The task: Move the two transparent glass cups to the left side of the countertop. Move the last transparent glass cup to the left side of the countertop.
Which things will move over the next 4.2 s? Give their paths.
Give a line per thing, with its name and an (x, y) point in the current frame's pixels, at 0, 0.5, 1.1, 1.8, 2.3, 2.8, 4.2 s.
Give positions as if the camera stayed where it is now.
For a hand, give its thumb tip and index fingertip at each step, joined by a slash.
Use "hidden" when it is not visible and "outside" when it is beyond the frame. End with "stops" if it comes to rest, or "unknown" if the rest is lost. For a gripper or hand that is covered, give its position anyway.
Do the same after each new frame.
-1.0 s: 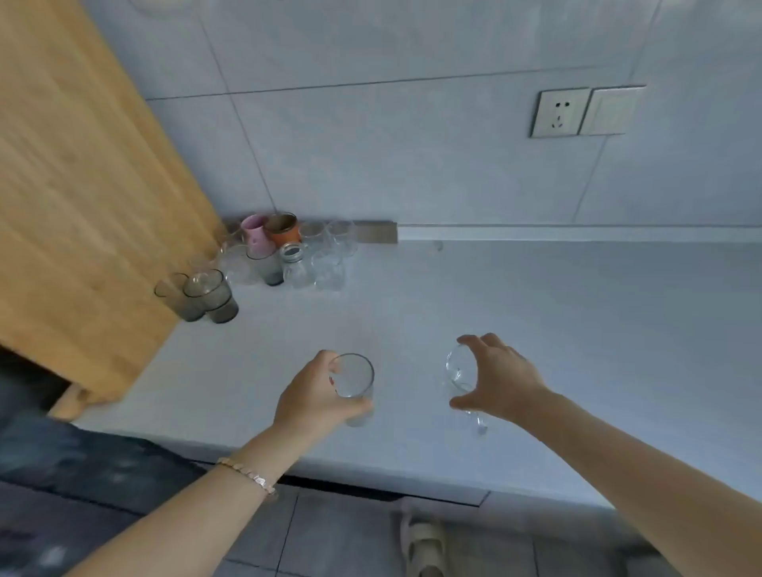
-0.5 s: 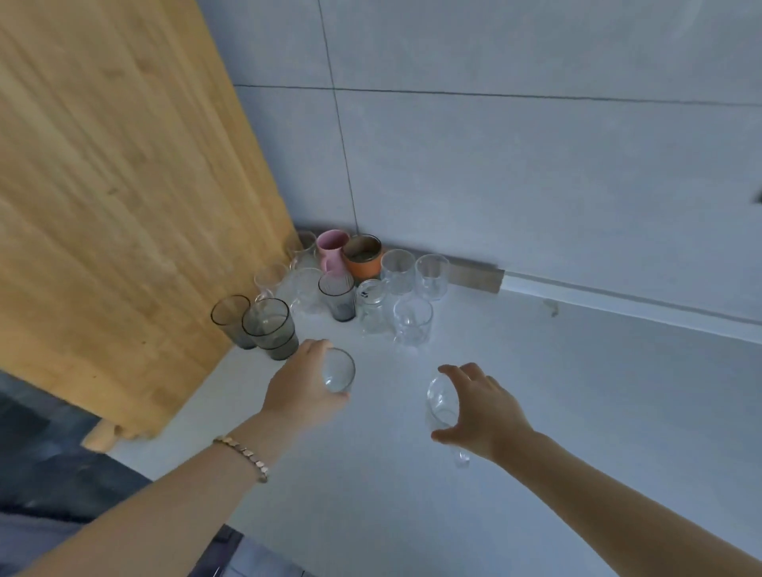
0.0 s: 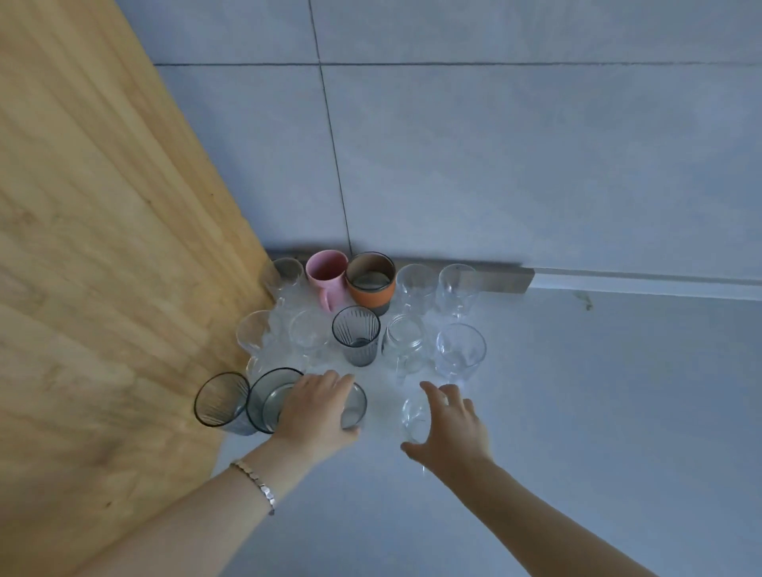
wide clear glass mug: (419, 421) (392, 408) hidden hidden hidden hidden (395, 406)
left hand: (356, 464)/(345, 408) (335, 456)/(331, 394) (679, 522)/(666, 494) unknown
right hand: (402, 440)/(420, 375) (360, 435)/(423, 378) outside unknown

